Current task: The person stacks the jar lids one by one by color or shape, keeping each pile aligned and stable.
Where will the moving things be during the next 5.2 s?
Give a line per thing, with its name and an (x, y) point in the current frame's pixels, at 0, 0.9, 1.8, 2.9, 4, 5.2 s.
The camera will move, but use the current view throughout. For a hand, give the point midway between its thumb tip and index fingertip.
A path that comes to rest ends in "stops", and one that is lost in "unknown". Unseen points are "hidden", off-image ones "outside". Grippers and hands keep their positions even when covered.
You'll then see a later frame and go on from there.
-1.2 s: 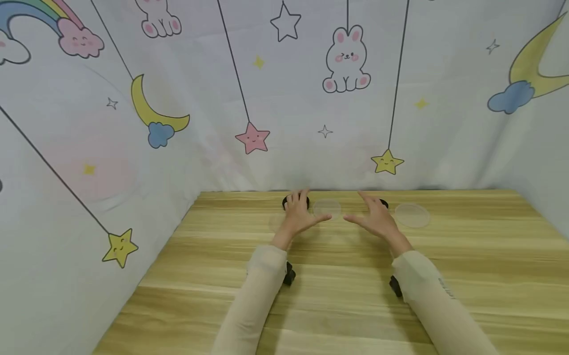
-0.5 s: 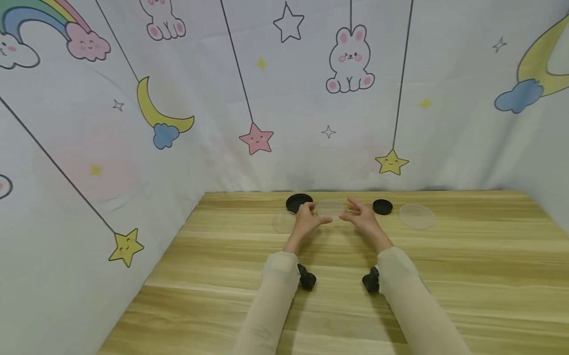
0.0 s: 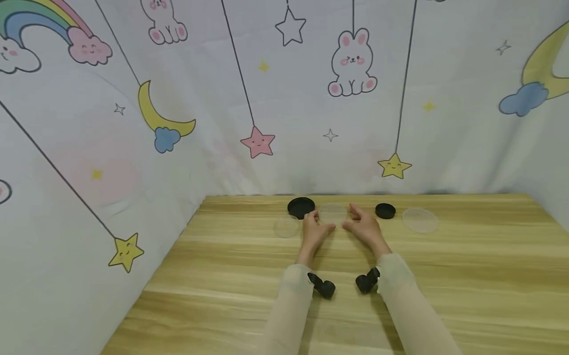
clear round lid: (333, 214) (333, 216) (318, 233) (316, 241) stops
left hand: (321, 215) (321, 218) (305, 235) (301, 242) (310, 225) (400, 223)
right hand: (341, 211) (338, 214) (322, 232) (322, 239) (338, 216) (430, 218)

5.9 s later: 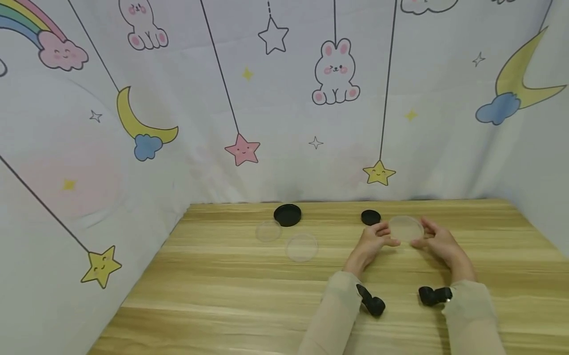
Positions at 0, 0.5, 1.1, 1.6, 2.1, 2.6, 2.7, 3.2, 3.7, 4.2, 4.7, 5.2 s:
large clear round lid: (405, 229) (406, 232) (404, 230) (400, 227) (389, 220) (375, 217) (371, 217) (335, 218) (308, 231) (300, 241) stops
left hand: (386, 230) (386, 231) (385, 230) (382, 226) (370, 220) (356, 217) (352, 217) (317, 218) (290, 229) (285, 239) stops
right hand: (408, 228) (405, 230) (403, 230) (400, 225) (389, 220) (373, 218) (370, 217) (335, 217) (308, 228) (300, 237) (300, 241) unknown

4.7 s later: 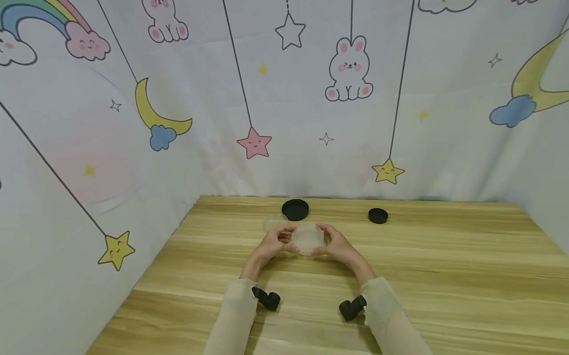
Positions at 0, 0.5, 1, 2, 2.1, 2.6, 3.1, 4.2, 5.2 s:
left hand: (293, 237) (293, 237) (293, 237) (293, 236) (293, 236) (293, 234) (284, 230) (256, 222) (260, 225)

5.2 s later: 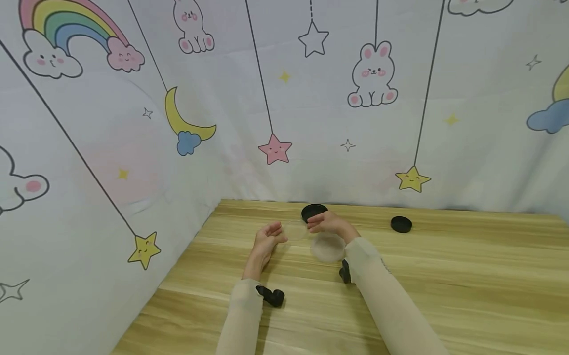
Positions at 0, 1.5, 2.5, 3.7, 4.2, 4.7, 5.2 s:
small clear round lid: (295, 230) (307, 214) (326, 232) (327, 241) stops
left hand: (279, 229) (292, 216) (311, 232) (313, 241) stops
right hand: (303, 225) (312, 210) (330, 228) (330, 237) stops

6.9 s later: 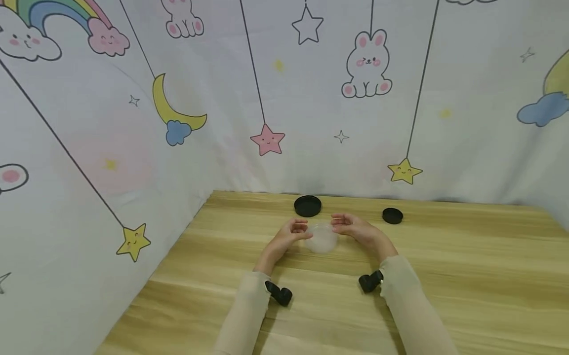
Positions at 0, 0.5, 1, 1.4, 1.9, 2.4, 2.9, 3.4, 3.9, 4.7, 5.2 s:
large black lid: (308, 206) (308, 206) (309, 207) (310, 206) (318, 196) (346, 192) (380, 209) (396, 230) (395, 242) stops
left hand: (305, 226) (287, 206) (294, 208) (296, 206) (304, 196) (328, 193) (362, 207) (380, 227) (381, 240) (381, 244) (368, 225)
right hand: (327, 221) (322, 203) (319, 206) (318, 205) (326, 193) (354, 187) (387, 204) (403, 223) (401, 235) (403, 237) (408, 221)

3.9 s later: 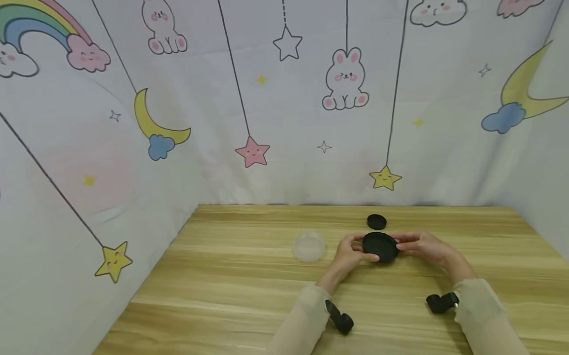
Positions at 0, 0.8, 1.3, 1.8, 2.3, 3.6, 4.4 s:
left hand: (366, 245) (366, 249) (353, 231) (350, 222) (358, 222) (361, 222) (365, 227)
right hand: (385, 239) (387, 241) (390, 226) (386, 216) (379, 222) (373, 218) (379, 224)

